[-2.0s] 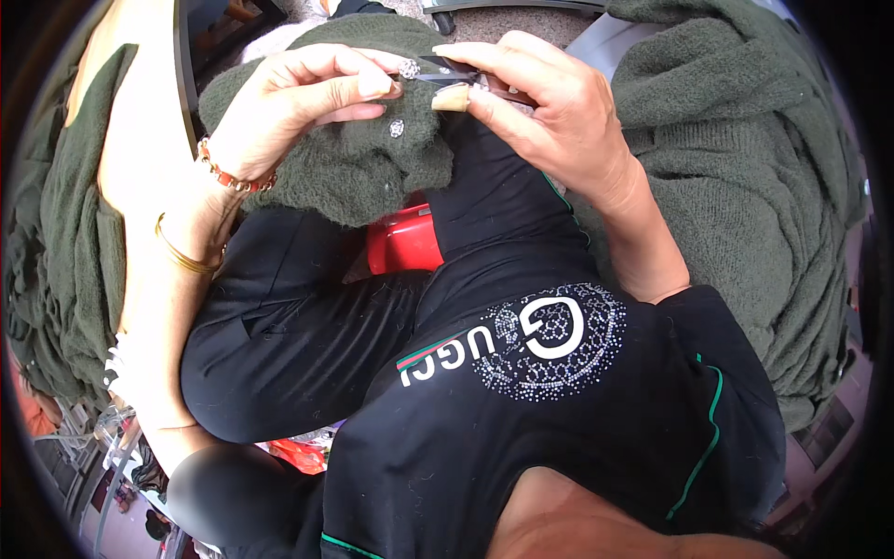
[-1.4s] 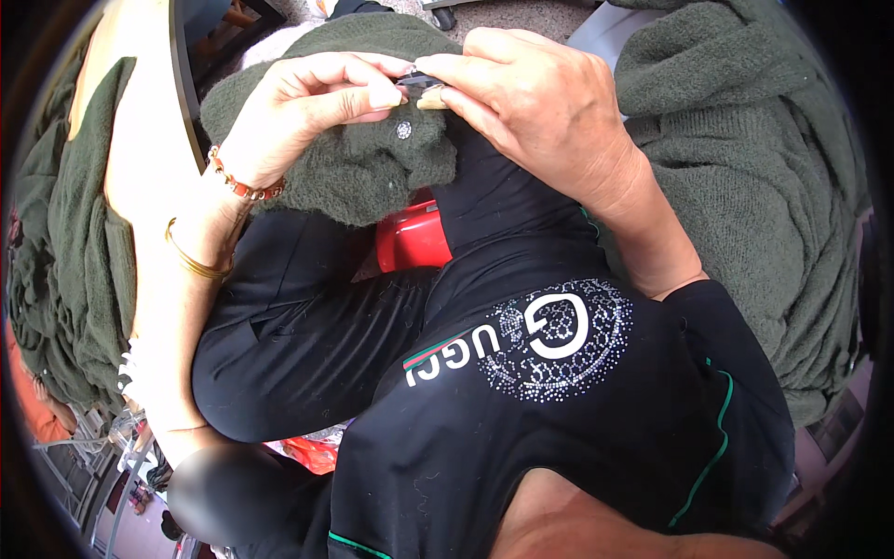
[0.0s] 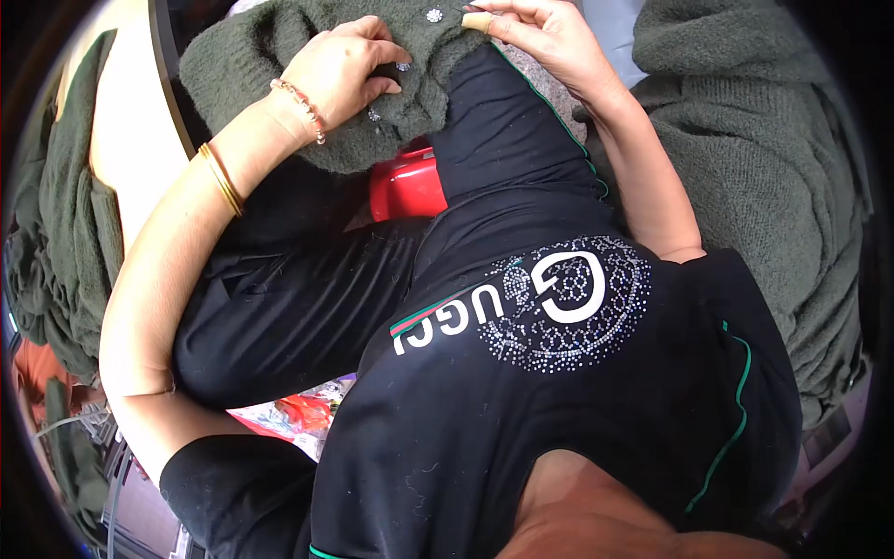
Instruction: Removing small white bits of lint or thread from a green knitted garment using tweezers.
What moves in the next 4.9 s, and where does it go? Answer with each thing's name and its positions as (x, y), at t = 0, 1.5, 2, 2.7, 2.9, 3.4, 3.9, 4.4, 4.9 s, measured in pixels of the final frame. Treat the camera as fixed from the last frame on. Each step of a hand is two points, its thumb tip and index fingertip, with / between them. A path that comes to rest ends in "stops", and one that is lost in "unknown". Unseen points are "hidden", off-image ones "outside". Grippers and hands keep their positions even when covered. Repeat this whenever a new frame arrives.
green knitted cardigan with sparkly buttons: (314, 77) (345, 85) (340, 82) (343, 95) (343, 98) (346, 99) (346, 103) (345, 103) (323, 52)
small metal thread snips: (489, 11) (466, 1) outside (443, 19) (444, 23) (444, 29) (458, 31) (493, 4) (502, 2)
left hand: (392, 77)/(404, 53) outside outside (379, 3)/(393, 8) (378, 9)/(388, 16) (386, 13)/(394, 20) (402, 35)/(404, 44) (406, 46)/(408, 26) (438, 40)/(446, 23)
right hand: (486, 22)/(470, 11) (460, 18)/outside outside (446, 29)/(428, 15) (450, 34)/(429, 20) (445, 42)/(432, 34) (463, 39)/(446, 30) (496, 6)/(481, 3) (508, 10)/(489, 4)

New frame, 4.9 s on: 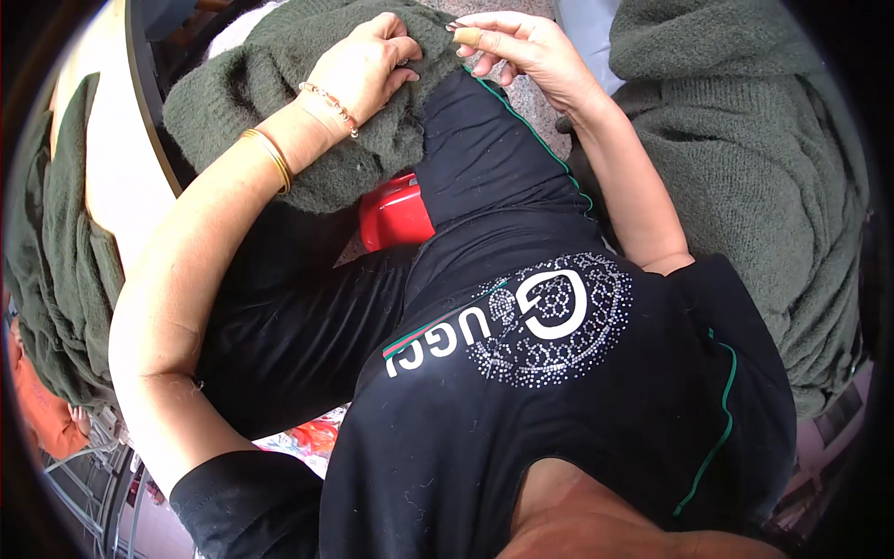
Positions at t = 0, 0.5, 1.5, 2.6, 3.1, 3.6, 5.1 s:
green knitted cardigan with sparkly buttons: (300, 91) (328, 120) (332, 137) hidden (40, 345) stops
small metal thread snips: (468, 28) (430, 41) (417, 53) outside (495, 7) outside hidden
left hand: (410, 72)/(416, 53) (370, 42)/(377, 44) (381, 41)/(388, 46) unknown
right hand: (474, 36)/(456, 31) (429, 51)/(409, 40) (415, 64)/(408, 54) outside (488, 9)/(475, 1) outside unknown

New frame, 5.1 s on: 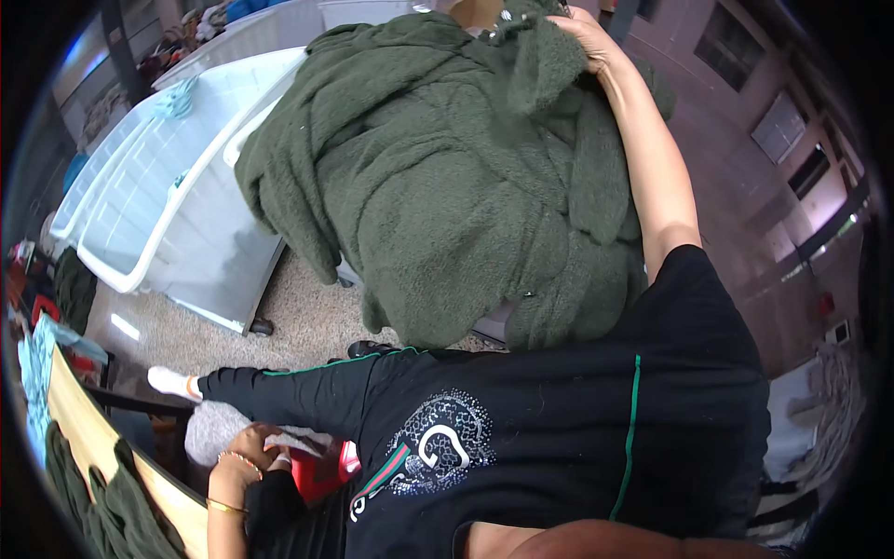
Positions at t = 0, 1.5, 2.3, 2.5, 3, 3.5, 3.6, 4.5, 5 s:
green knitted cardigan with sparkly buttons: (538, 70) (312, 319) (309, 335) (297, 349) (307, 340) (309, 341) (309, 342) (293, 351) (283, 357)
small metal thread snips: (562, 11) (321, 421) (244, 324) (242, 328) (234, 303) (233, 309) (231, 306) (215, 325) (226, 345)
left hand: (285, 451)/(277, 434) (216, 388)/(221, 371) (203, 378)/(219, 365) (204, 379)/(227, 371) (222, 380)/(215, 352) (237, 377)/(221, 352) (236, 374)/(221, 350) (204, 371)/(202, 365) (199, 370)/(194, 363)
right hand: (541, 17)/(530, 15) (325, 435)/(295, 429) (236, 335)/(219, 329) (239, 350)/(244, 348) (235, 321)/(238, 333) (228, 332)/(228, 341) (231, 326)/(232, 337) (219, 320)/(213, 326) (232, 354)/(211, 345)

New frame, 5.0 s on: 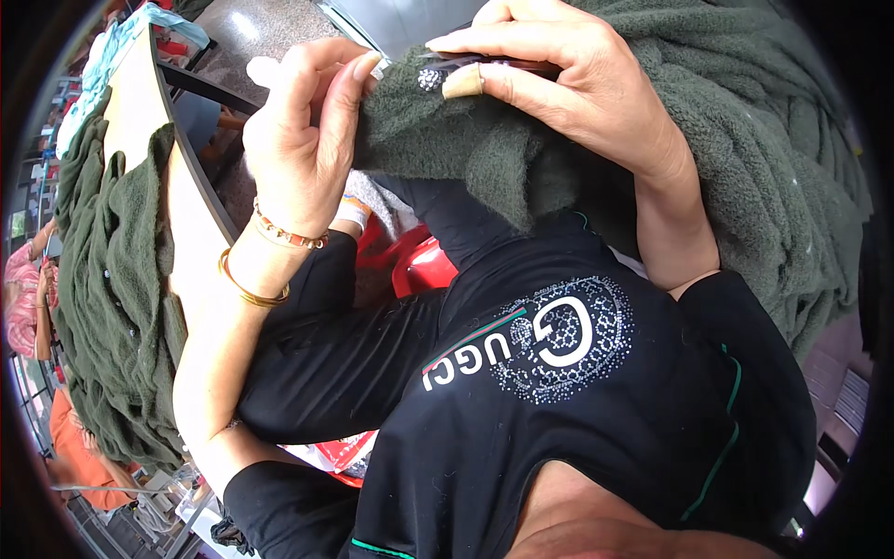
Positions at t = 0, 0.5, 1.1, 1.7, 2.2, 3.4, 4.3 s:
green knitted cardigan with sparkly buttons: (559, 157) (556, 162) (546, 173) (571, 171) (555, 177) (541, 162) (522, 155)
small metal thread snips: (489, 63) (487, 66) (482, 79) (504, 64) (493, 91) (477, 74) (448, 75)
left hand: (365, 68)/(364, 52) (364, 76)/(366, 55) (352, 81)/(360, 58) (380, 93)/(396, 74) (381, 101)/(394, 76) (375, 122)/(410, 94) (357, 67)/(372, 53)
right hand: (484, 83)/(459, 41) (476, 81)/(457, 53) (468, 101)/(429, 59) (513, 106)/(464, 58) (503, 118)/(456, 83) (468, 101)/(446, 57) (443, 119)/(402, 62)

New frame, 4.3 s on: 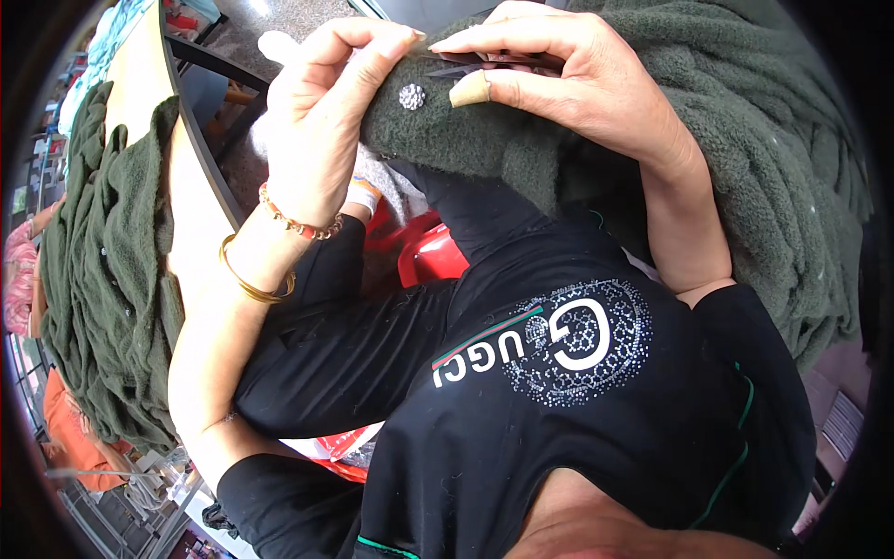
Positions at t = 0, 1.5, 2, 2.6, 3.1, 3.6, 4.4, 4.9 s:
small metal thread snips: (500, 63) (506, 57) (486, 58) (510, 48) (500, 54) (494, 58) (502, 71) (500, 69)
left hand: (391, 43)/(408, 31) (409, 96)/(427, 91) (408, 71)/(418, 65) (384, 73)/(421, 67) (409, 87)/(422, 79) (404, 65)/(413, 53) (412, 66)/(427, 57) (376, 54)/(395, 47)
right hand: (488, 109)/(452, 43) (486, 90)/(467, 51) (480, 85)/(459, 51) (485, 84)/(464, 29) (476, 68)/(449, 21) (485, 83)/(459, 46) (509, 121)/(460, 72) (485, 104)/(455, 53)

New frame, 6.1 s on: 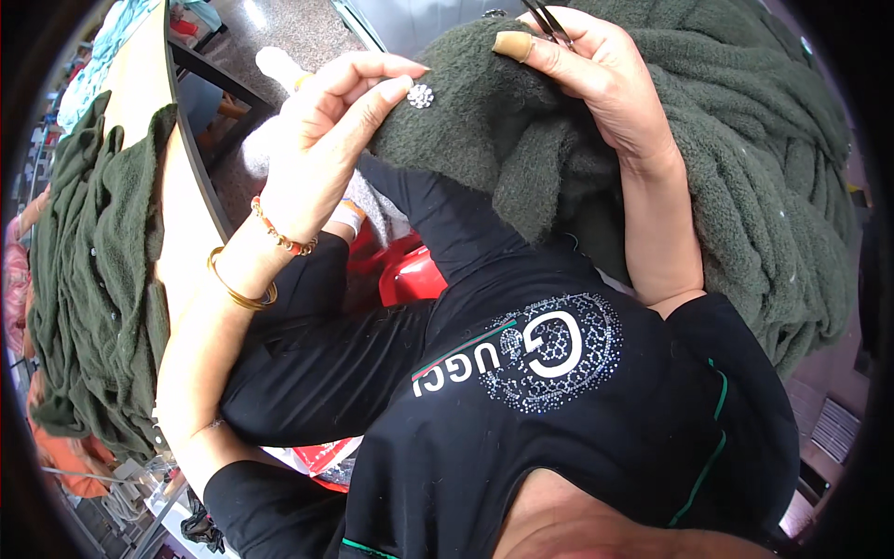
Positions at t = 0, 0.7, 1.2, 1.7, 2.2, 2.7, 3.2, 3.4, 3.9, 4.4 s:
green knitted cardigan with sparkly buttons: (559, 140) (552, 173) (552, 184) (546, 187) (540, 196) (561, 211) (561, 224) (558, 227) (553, 262) (557, 275)
small metal thread snips: (548, 22) (487, 88) (493, 110) (488, 112) (493, 102) (559, 92) (577, 95) (558, 104) (481, 194) (488, 236)
left hand: (399, 91)/(422, 67) (398, 87)/(407, 71) (406, 98)/(417, 87) (402, 103)/(413, 91) (376, 84)/(401, 74) (404, 195)/(425, 148) (408, 225)/(420, 187) (399, 224)/(405, 198) (396, 236)/(400, 214) (396, 233)/(405, 213)
right hand: (514, 39)/(504, 41) (477, 102)/(447, 74) (500, 141)/(464, 105) (491, 142)/(457, 113) (461, 138)/(444, 112) (515, 89)/(509, 93) (533, 97)/(524, 102) (513, 120)/(505, 116) (482, 221)/(444, 190) (503, 252)/(472, 244)

